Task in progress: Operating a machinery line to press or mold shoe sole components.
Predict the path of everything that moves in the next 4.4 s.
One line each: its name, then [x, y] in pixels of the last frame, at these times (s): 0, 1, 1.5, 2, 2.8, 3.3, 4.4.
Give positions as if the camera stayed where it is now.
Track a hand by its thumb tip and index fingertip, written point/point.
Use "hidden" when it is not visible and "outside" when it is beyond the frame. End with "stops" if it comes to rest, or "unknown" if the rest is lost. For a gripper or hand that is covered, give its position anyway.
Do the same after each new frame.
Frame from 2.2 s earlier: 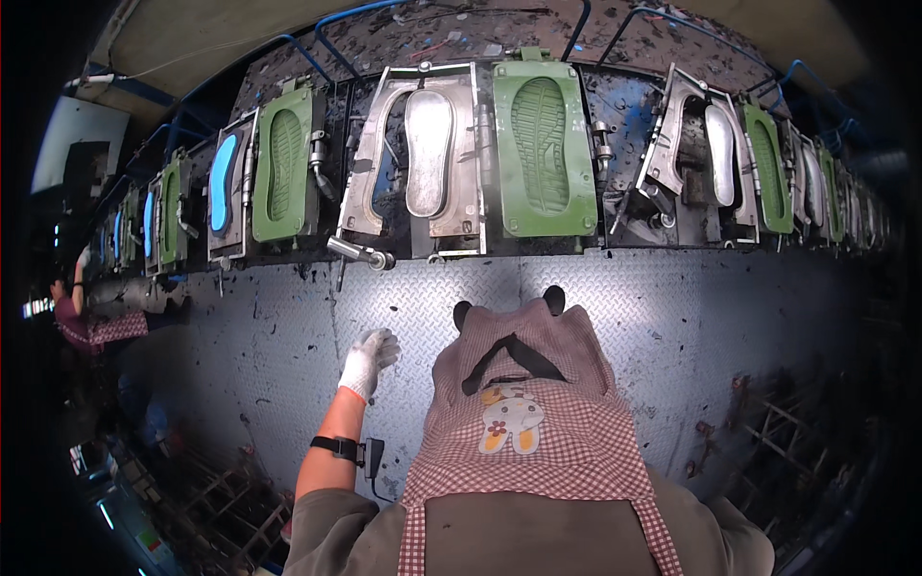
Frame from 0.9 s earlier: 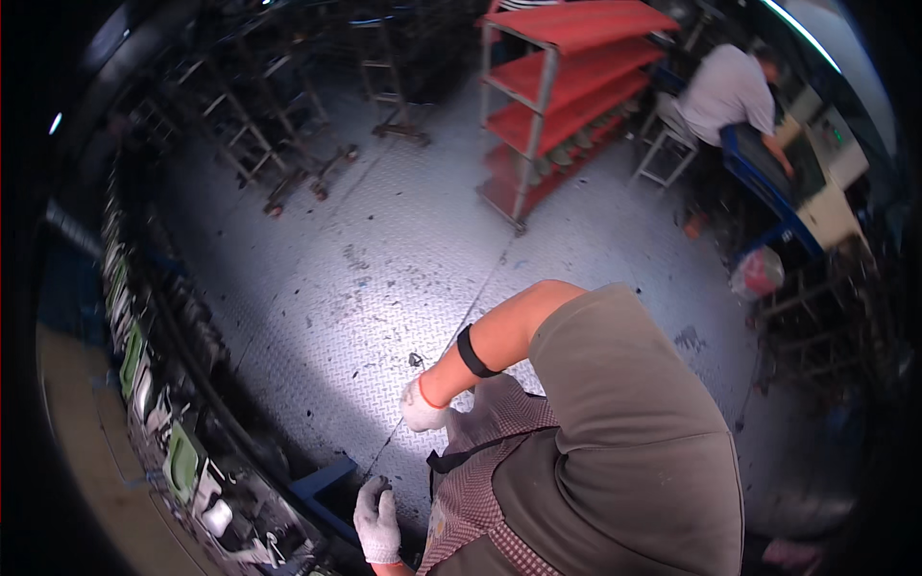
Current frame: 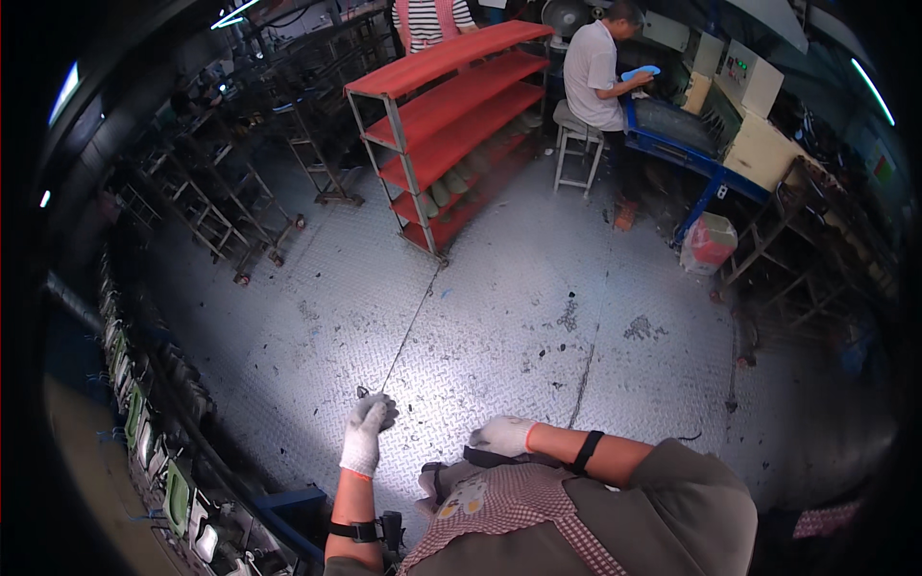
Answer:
left hand: [379, 405]/[385, 397] [594, 334]/[586, 333] [674, 335]/[666, 333] [808, 335]/[804, 333] [886, 383]/[882, 385] [882, 362]/[879, 365] unknown
right hand: [478, 446]/[474, 442] [638, 525]/[637, 524] [658, 495]/[648, 500] [768, 478]/[767, 477] [789, 463]/[784, 464] [840, 460]/[838, 462] [863, 426]/[862, 429]

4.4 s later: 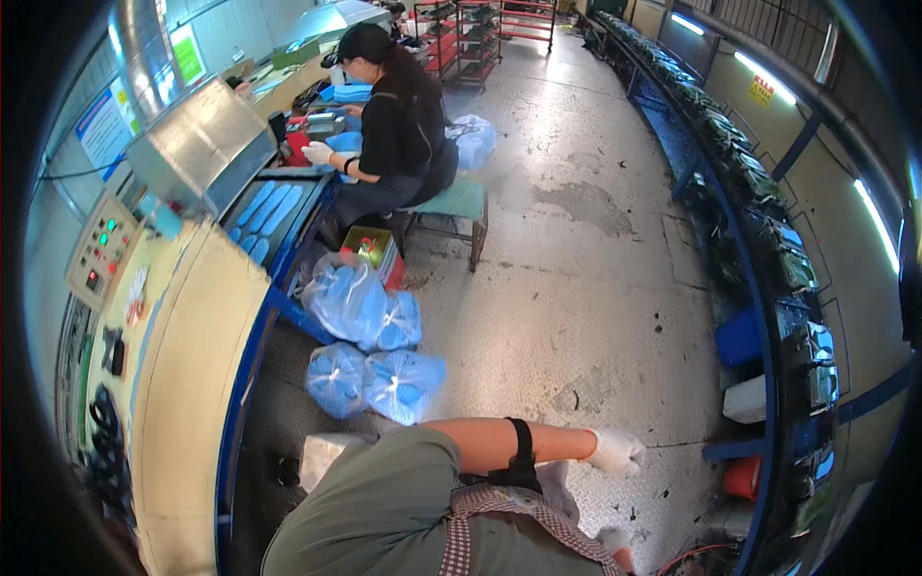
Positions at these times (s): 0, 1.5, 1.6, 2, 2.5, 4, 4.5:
left hand: [637, 474]/[637, 467] [620, 163]/[623, 178] [615, 166]/[618, 180] [591, 157]/[597, 174] [568, 166]/[574, 189] [543, 189]/[547, 216] [546, 191]/[551, 215]
right hand: [601, 532]/[607, 532] [478, 186]/[486, 185] [465, 186]/[469, 187] [435, 187]/[434, 196] [439, 180]/[437, 185] [454, 167]/[456, 169] [453, 169]/[456, 170]

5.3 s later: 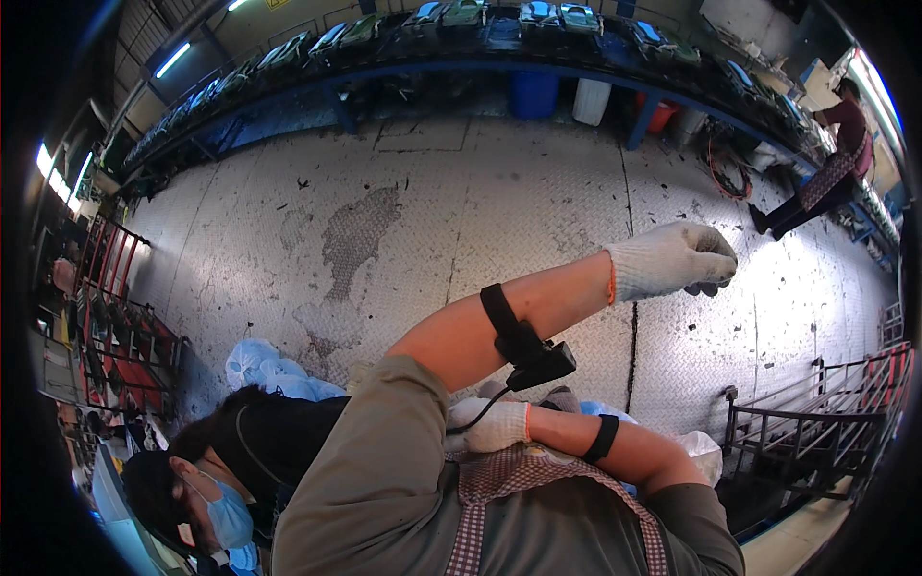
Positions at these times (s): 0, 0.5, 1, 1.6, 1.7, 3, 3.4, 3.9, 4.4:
left hand: [734, 268]/[727, 265] [734, 277]/[730, 277] [669, 207]/[669, 205] outside/[648, 11] [648, 20]/[655, 31] [652, 305]/[643, 304] [721, 240]/[714, 239] [791, 265]/[785, 264] [818, 276]/[813, 276]
right hand: [440, 447]/[422, 436] [445, 446]/[428, 437] [501, 393]/[495, 381] [587, 345]/[582, 338] [586, 343]/[582, 336] [701, 374]/[694, 377] [752, 381]/[743, 389] [796, 380]/[791, 383] [788, 386]/[783, 390]

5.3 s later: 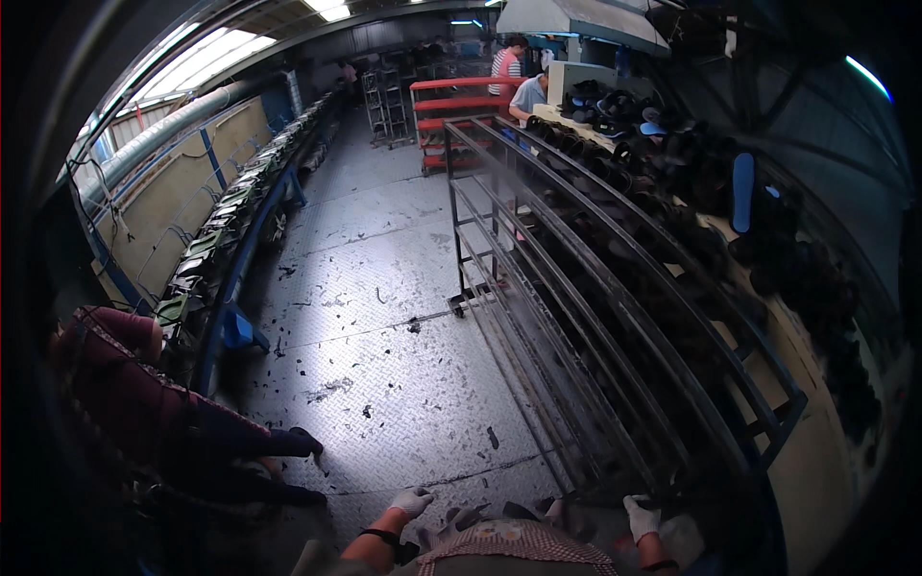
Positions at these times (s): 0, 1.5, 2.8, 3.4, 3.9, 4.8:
dark metal wheeled rack: [605, 317] [598, 319] [603, 315] [612, 297] stops
left hand: [432, 497]/[428, 497] [434, 500]/[430, 499] [410, 519]/[407, 518] [397, 523]/[395, 523] [401, 520]/[399, 519] [404, 525]/[402, 524]
right hand: [627, 499]/[629, 502] [578, 504]/[583, 509] [578, 526]/[583, 525] [556, 531]/[563, 531] [560, 532]/[566, 532] [564, 534]/[566, 532]

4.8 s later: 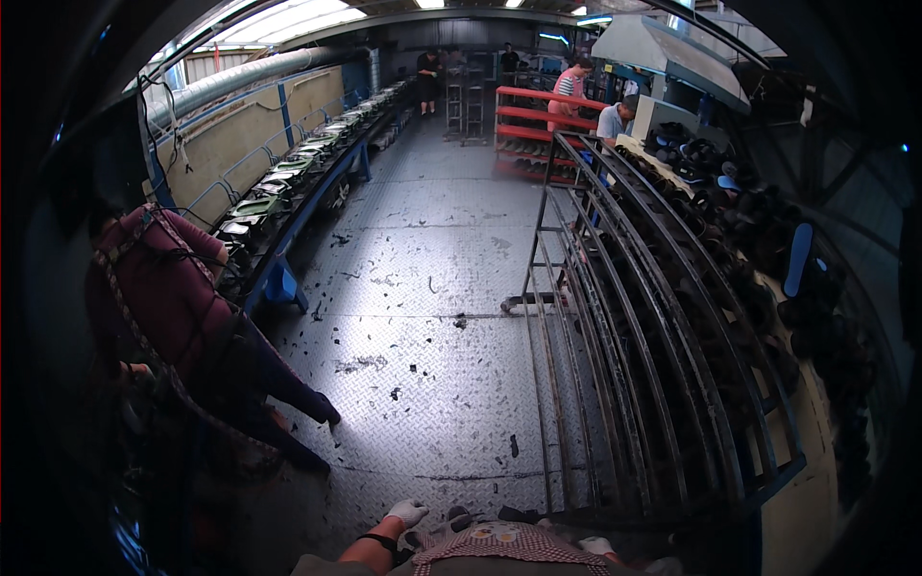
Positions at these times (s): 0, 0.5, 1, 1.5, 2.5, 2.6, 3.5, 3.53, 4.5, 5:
left hand: [427, 510]/[422, 509] [426, 511]/[422, 510] [422, 507]/[418, 506] [407, 489]/[405, 489] [391, 445]/[389, 451] [391, 418]/[388, 424] [386, 264]/[385, 271] [389, 256]/[388, 263] [432, 202]/[430, 208] [456, 165]/[454, 170]
right hand: [575, 545]/[575, 544] [574, 545]/[575, 547] [569, 542]/[572, 543] [557, 531]/[559, 533] [533, 443]/[535, 447] [528, 413]/[530, 419] [490, 281]/[493, 288] [487, 274]/[490, 282] [508, 216]/[513, 222] [516, 198]/[520, 205]

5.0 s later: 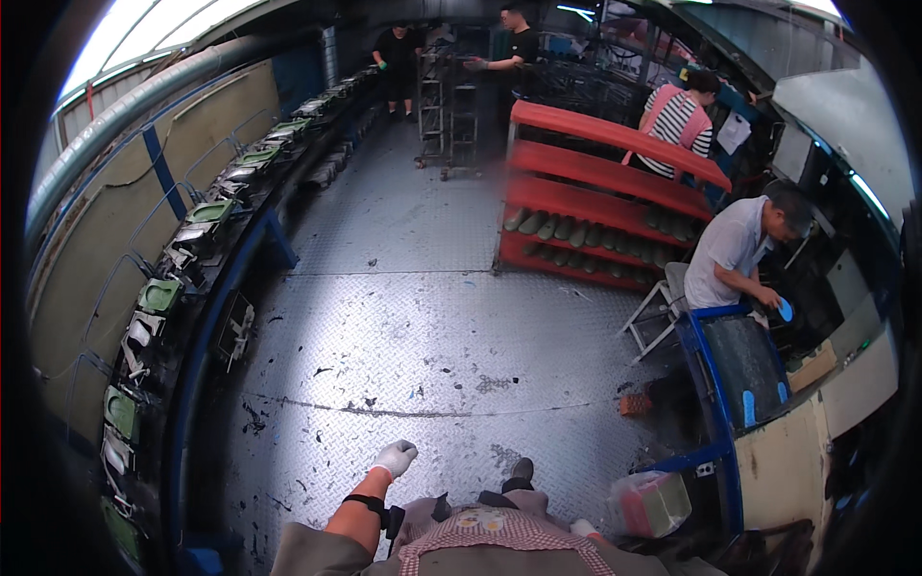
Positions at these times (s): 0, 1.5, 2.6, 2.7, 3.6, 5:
left hand: [415, 453]/[412, 452] [407, 331]/[405, 338] [426, 350]/[428, 355] [427, 357]/[429, 361] [440, 313]/[441, 321] [395, 354]/[398, 359]
right hand: [561, 529]/[567, 528] [538, 319]/[540, 324] [503, 256]/[509, 263] [503, 258]/[509, 265] [508, 246]/[514, 252] [451, 249]/[459, 253]

